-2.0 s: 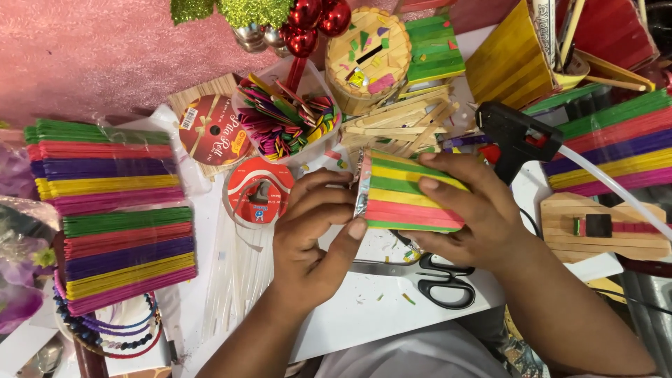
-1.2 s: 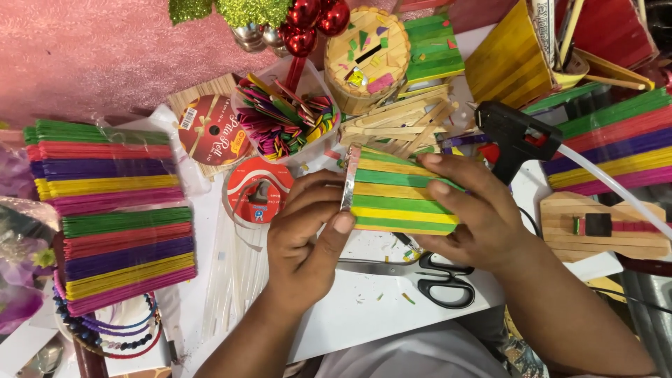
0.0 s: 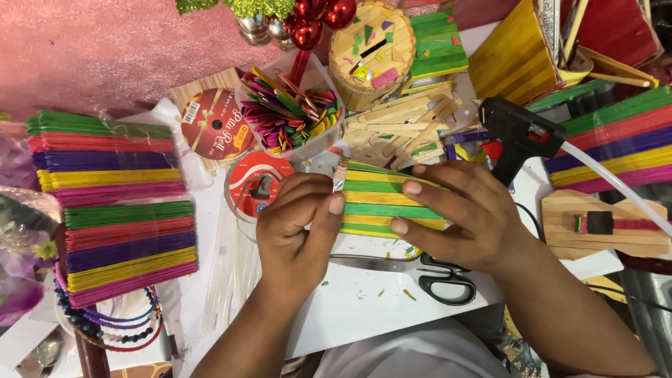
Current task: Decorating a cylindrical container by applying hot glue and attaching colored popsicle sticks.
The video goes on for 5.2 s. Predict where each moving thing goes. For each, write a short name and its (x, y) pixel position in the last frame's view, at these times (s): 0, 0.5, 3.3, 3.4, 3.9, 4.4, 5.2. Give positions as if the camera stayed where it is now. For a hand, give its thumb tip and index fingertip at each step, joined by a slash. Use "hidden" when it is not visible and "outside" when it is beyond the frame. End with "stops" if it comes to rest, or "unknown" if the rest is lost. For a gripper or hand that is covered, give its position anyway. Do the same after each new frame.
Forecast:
cup covered in colored popsicle sticks: (393, 200) (442, 168) (412, 209) (416, 200) (407, 218) (371, 253) (384, 249)
black hot glue gun: (521, 133) (521, 133) (521, 133) (521, 133) (516, 142) (544, 159) (505, 286)
left hand: (338, 196)/(343, 219) (318, 201)/(347, 200) (409, 256)/(392, 169) (402, 250)/(385, 173) (381, 252)/(350, 173) (397, 281)/(359, 192) (427, 285)/(378, 203)
right hand: (404, 222)/(397, 221) (516, 211)/(460, 136) unknown

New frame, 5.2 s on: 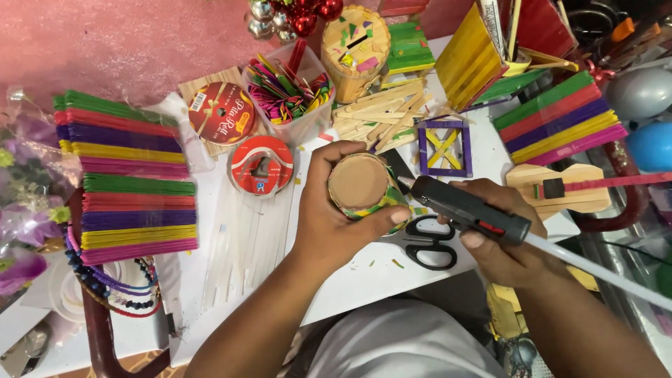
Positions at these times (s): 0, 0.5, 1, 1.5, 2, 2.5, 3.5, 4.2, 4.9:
cup covered in colored popsicle sticks: (366, 189) (368, 192) (370, 192) (371, 191) (371, 191) (397, 230) (413, 244) (386, 200) (389, 199)
black hot glue gun: (469, 212) (456, 221) (458, 221) (467, 206) (473, 194) (485, 157) (434, 175) (470, 190) (463, 197)
left hand: (405, 214)/(360, 151) (409, 220)/(366, 157) (409, 220)/(367, 158) (408, 216)/(366, 156) (400, 204)/(367, 153) (403, 240)/(413, 185) (427, 268)/(433, 204) (391, 200)/(379, 157) (403, 207)/(378, 156)
right hand: (467, 236)/(457, 185) (448, 240)/(451, 193) (450, 240)/(450, 192) (464, 228)/(468, 157) (570, 193)/(531, 115) (503, 178)/(489, 156) (461, 188)/(436, 143) (479, 215)/(470, 160) (470, 221)/(470, 174)

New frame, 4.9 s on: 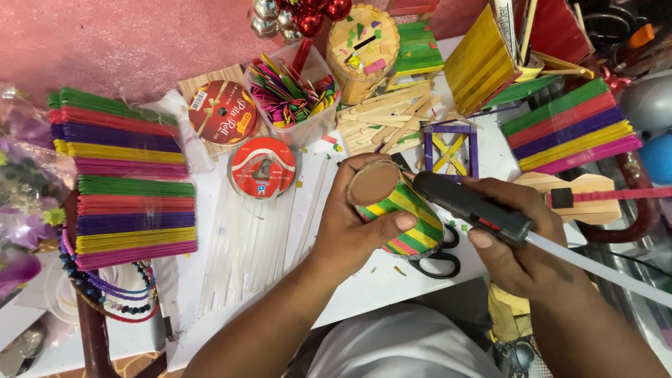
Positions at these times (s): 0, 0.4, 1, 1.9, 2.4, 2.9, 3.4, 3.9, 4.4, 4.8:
cup covered in colored popsicle sticks: (395, 208) (395, 208) (395, 207) (394, 207) (384, 199) (371, 189) (371, 189) (390, 215) (392, 251) (396, 229)
black hot glue gun: (472, 208) (478, 207) (474, 209) (475, 211) (483, 215) (500, 119) (480, 124) (485, 120) stops
left hand: (409, 217)/(384, 163) (414, 222)/(386, 165) (414, 223)/(385, 165) (407, 217)/(382, 162) (391, 207)/(369, 158) (372, 191)/(346, 143) (377, 194)/(348, 142) (403, 238)/(388, 155) (393, 244)/(406, 167) (400, 230)/(398, 172)
right hand: (478, 232)/(479, 183) (482, 230)/(482, 183) (478, 235)/(480, 186) (480, 237)/(483, 190) (489, 237)/(480, 203) (499, 135)/(509, 117) (468, 160)/(484, 161) (469, 208)/(466, 193) (436, 225)/(407, 214) (435, 216)/(425, 210)

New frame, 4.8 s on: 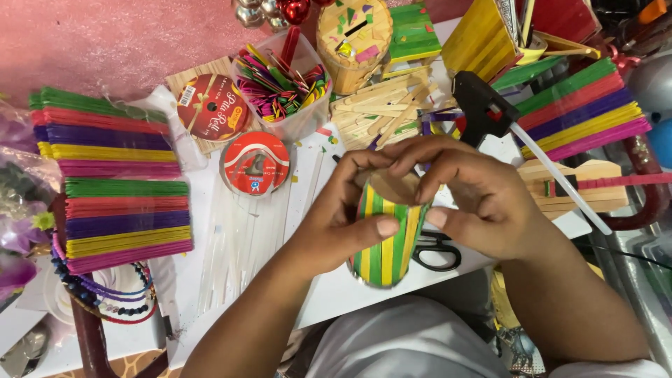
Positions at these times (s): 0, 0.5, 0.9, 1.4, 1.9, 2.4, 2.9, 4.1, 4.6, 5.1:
cup covered in colored popsicle sticks: (390, 226) (392, 202) (391, 203) (389, 202) (387, 203) (390, 205) (388, 213) (393, 202) (402, 210) (406, 210)
left hand: (394, 227)/(392, 166) (410, 225)/(387, 144) (409, 226)/(385, 145) (404, 228)/(387, 150) (402, 230)/(388, 153) (405, 230)/(397, 155) (403, 222)/(401, 161) (407, 228)/(393, 153) (418, 241)/(408, 162) (419, 242)/(411, 171)
right hand: (430, 212)/(419, 206) (417, 204)/(417, 195) (417, 203)/(417, 196) (413, 207)/(416, 199) (414, 212)/(416, 203) (416, 218)/(412, 208) (415, 214)/(412, 198) (452, 215)/(419, 188) (447, 238)/(416, 216) (439, 237)/(433, 228)

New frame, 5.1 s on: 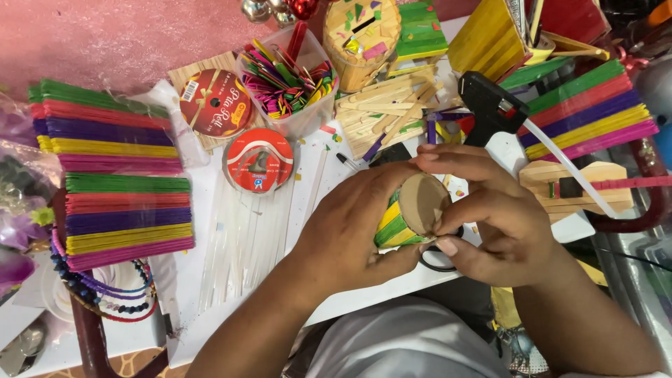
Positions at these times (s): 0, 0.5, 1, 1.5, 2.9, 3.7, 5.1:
cup covered in colored popsicle sticks: (412, 210) (407, 209) (408, 213) (399, 211) (388, 191) stops
left hand: (424, 243)/(418, 171) (415, 236)/(405, 169) (412, 240)/(412, 183) (406, 237)/(398, 179) (404, 223)/(389, 143) (400, 222)/(386, 138) (401, 219)/(383, 138)
right hand: (445, 238)/(439, 229) (430, 241)/(436, 232) (442, 252)/(460, 230) (489, 212)/(489, 214) (419, 213)/(411, 203) (475, 190)/(473, 187) (418, 210)/(416, 186)

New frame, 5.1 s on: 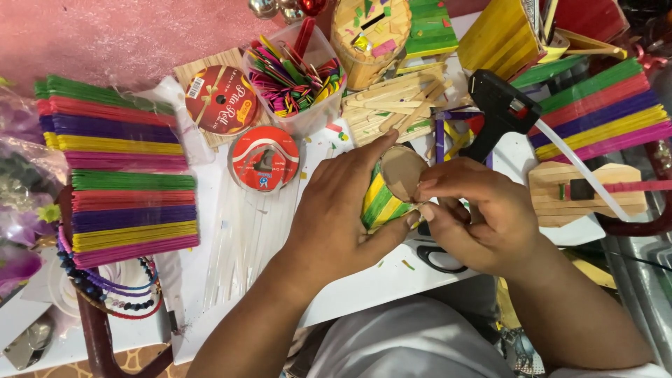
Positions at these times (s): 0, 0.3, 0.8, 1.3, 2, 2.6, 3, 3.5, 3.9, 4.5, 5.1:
cup covered in colored popsicle sticks: (394, 189) (393, 187) (397, 190) (397, 179) (406, 180) (421, 172) (419, 171) (424, 179) (418, 175) (418, 179) (436, 180)
left hand: (410, 220)/(392, 137) (406, 216)/(388, 134) (410, 222)/(394, 137) (402, 203)/(397, 188) (383, 188)/(364, 180) (369, 173)/(369, 168) (324, 147)/(336, 154) (322, 151)/(335, 148) (377, 172)/(376, 167) (373, 184)/(346, 132) (405, 217)/(395, 157)
right hand: (427, 211)/(426, 187) (436, 211)/(429, 170) (427, 214)/(428, 186) (438, 205)/(425, 178) (500, 190)/(491, 165) (418, 217)/(437, 145) (433, 212)/(445, 142) (452, 211)/(448, 142) (431, 211)/(439, 144) (432, 215)/(440, 148) (450, 219)/(475, 134)

